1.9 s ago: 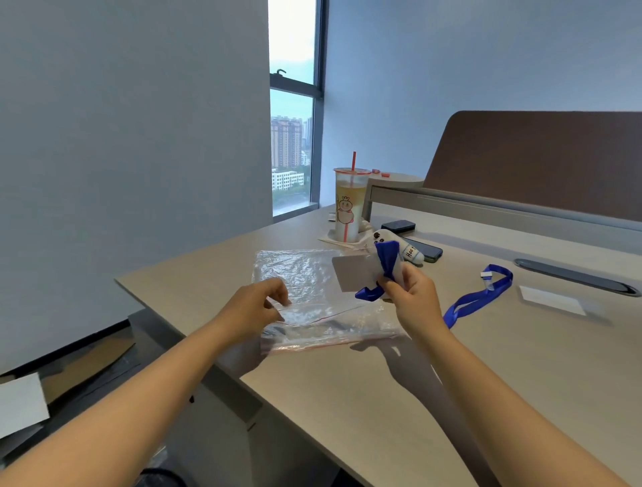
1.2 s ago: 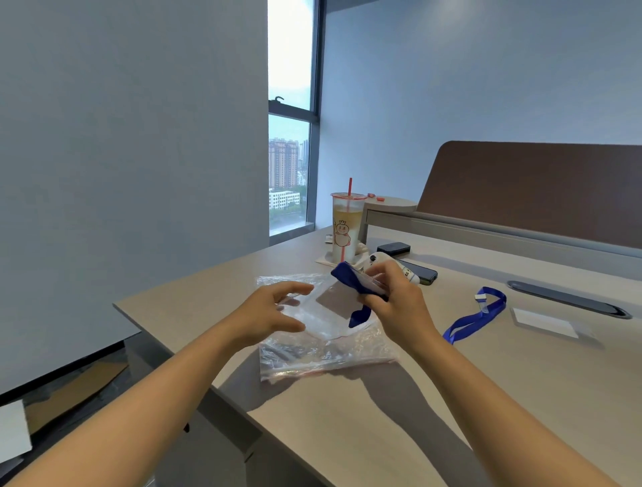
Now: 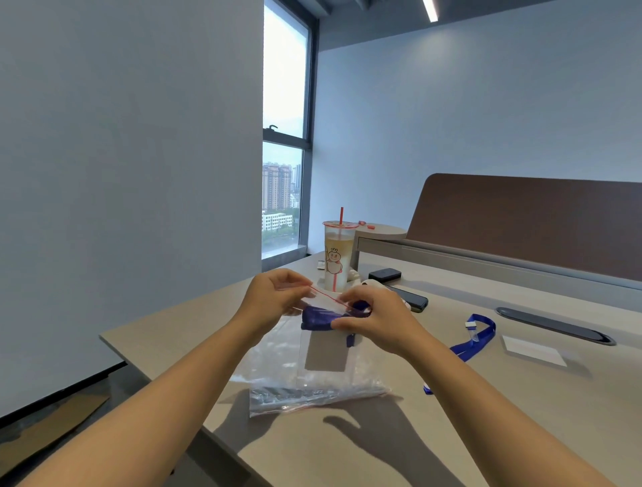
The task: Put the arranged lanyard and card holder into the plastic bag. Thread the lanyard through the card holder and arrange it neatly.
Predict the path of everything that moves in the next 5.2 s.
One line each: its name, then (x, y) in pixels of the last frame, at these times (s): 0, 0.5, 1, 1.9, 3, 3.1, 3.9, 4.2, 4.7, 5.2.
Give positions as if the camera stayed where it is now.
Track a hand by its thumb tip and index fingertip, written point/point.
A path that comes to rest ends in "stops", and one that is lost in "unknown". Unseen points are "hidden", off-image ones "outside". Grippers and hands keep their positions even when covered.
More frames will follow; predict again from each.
card holder with folded blue lanyard: (328, 339) (313, 320) (312, 321) (329, 335) outside outside outside outside outside outside
clear zip bag with red seal: (306, 346) (298, 318) (295, 326) (325, 279) outside outside outside outside outside outside
left hand: (309, 282)/(312, 282) (278, 242)/(281, 244) (256, 283)/(258, 287) (263, 221)/(269, 227) outside outside outside outside outside (508, 385)/(476, 356)
right hand: (328, 313)/(332, 299) (346, 279)/(349, 278) (342, 275)/(350, 269) (397, 216)/(391, 218) outside outside outside outside outside (582, 407)/(582, 388)

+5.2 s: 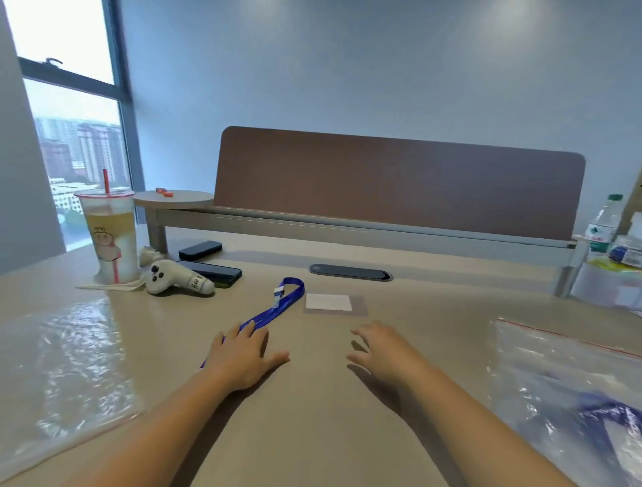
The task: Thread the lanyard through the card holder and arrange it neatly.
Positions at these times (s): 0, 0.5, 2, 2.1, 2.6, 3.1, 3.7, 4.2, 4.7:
blue lanyard with white clip: (267, 315) (267, 315) (257, 308) (253, 310) (270, 320) (272, 328) (307, 377) (305, 383) (303, 390)
clear card holder with white card: (330, 302) (322, 301) (222, 322) (213, 322) (227, 320) (230, 318) (258, 348) (251, 335) (264, 345)
left hand: (290, 348)/(269, 324) (267, 302)/(253, 286) (229, 339)/(207, 300) (225, 337)/(197, 305) (240, 333)/(215, 301) (243, 333)/(220, 299) (274, 365)/(242, 326) (269, 352)/(228, 326) (277, 352)/(244, 336)
right hand: (343, 350)/(349, 329) (314, 314)/(321, 307) (278, 301)/(274, 287) (275, 304)/(271, 299) (289, 297)/(298, 289) (293, 313)/(298, 318) (313, 350)/(320, 345) (325, 324)/(323, 315) (313, 311)/(308, 314)

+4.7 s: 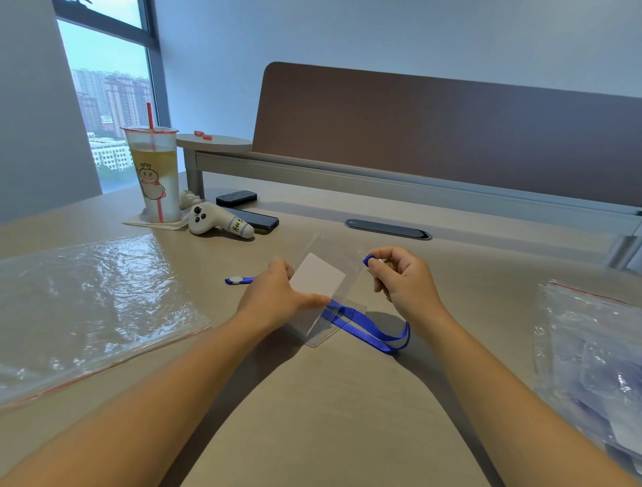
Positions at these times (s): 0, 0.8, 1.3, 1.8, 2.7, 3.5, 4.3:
blue lanyard with white clip: (363, 326) (371, 332) (367, 332) (352, 310) (347, 296) (364, 274) (337, 274)
clear card holder with white card: (314, 286) (329, 289) (329, 295) (298, 279) (292, 333) (282, 286) (269, 291)
left hand: (327, 293)/(295, 275) (334, 271)/(318, 273) (333, 240)/(331, 262) (295, 231)/(301, 243) (332, 289)/(328, 299) (298, 233)/(298, 225) (293, 231)/(303, 228)
right hand: (367, 255)/(363, 257) (357, 256)/(362, 259) (345, 251)/(364, 265) (352, 285)/(345, 280) (347, 252)/(344, 253) (355, 239)/(353, 250) (343, 269)/(335, 276)

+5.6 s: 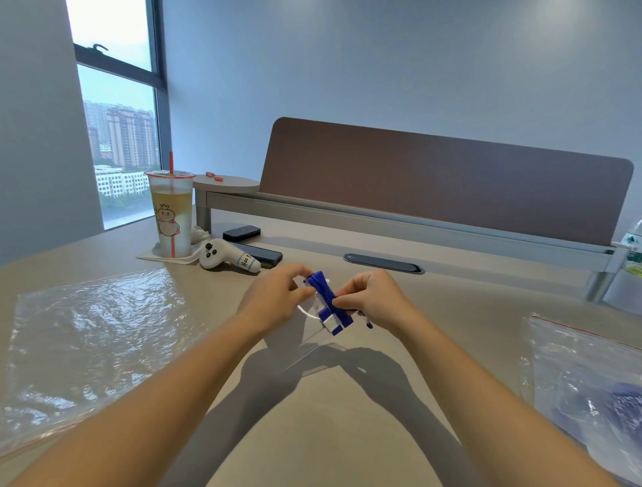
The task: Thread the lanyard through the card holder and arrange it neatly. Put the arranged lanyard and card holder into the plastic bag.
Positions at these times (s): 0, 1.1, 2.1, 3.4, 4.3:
blue lanyard with white clip: (329, 300) (287, 304) (220, 311) (167, 287) (120, 318)
clear card holder with white card: (296, 329) (247, 322) (170, 311) (136, 326) (109, 375)
clear zip bag with red seal: (100, 341) (100, 341) (96, 351) (83, 350) (74, 372)
left hand: (314, 279)/(315, 265) (271, 280)/(260, 273) (48, 387)/(78, 366) (77, 316)/(90, 302) (75, 262)/(90, 263)
right hand: (331, 299)/(330, 300) (280, 308)/(281, 299) (214, 309)/(212, 305) (164, 288)/(163, 259) (99, 301)/(109, 297)

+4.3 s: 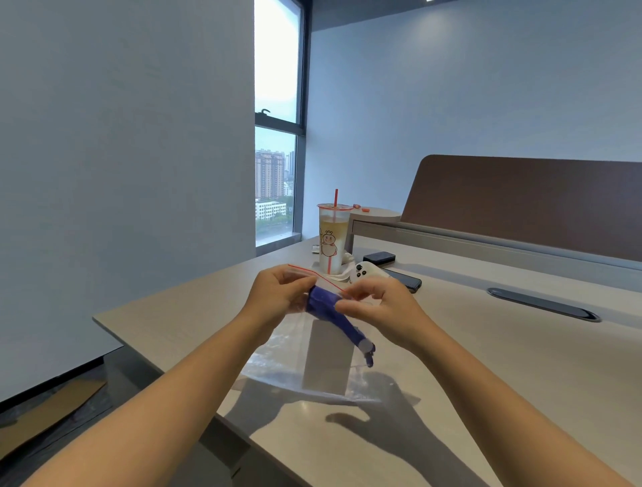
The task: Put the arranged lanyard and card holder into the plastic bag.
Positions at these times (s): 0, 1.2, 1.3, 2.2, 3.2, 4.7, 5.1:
blue lanyard with white clip: (336, 313) (338, 302) (338, 302) (395, 316) outside outside outside
clear card holder with white card: (329, 353) (339, 331) (339, 332) (399, 357) outside outside outside
clear zip bag with red seal: (306, 346) (309, 296) (308, 295) (365, 279) outside outside outside
left hand: (311, 270)/(317, 272) (265, 268)/(270, 272) (266, 267)/(272, 272) (312, 208)/(291, 167) outside outside outside
right hand: (330, 299)/(330, 297) (355, 252)/(370, 247) (358, 272)/(357, 274) (450, 203)/(468, 170) outside outside outside

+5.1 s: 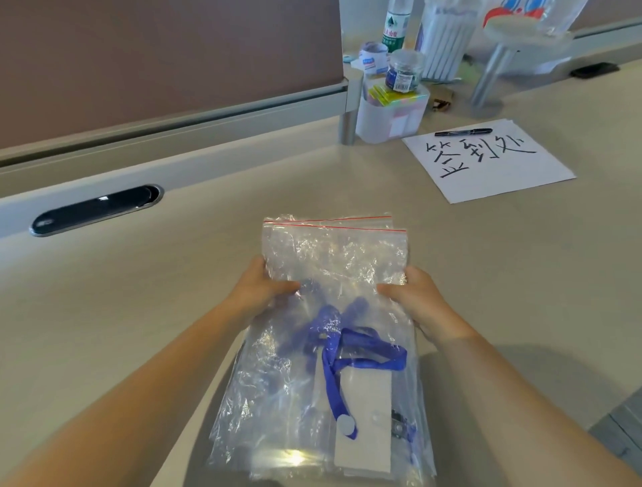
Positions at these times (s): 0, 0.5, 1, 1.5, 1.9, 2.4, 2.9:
blue lanyard with white clip: (353, 357) (374, 351) (462, 328) outside outside outside outside
clear card holder with white card: (363, 416) (379, 404) (462, 363) outside outside outside outside
clear zip bag with red seal: (329, 346) (345, 320) (435, 270) outside outside outside outside
stack of bagged lanyards and card holders: (311, 356) (338, 323) (491, 284) outside outside outside outside
left hand: (300, 285)/(289, 268) (308, 270)/(306, 274) (400, 220)/(404, 218) outside outside outside outside
right hand: (370, 284)/(377, 275) (396, 257)/(401, 257) (502, 223)/(514, 226) outside outside outside outside

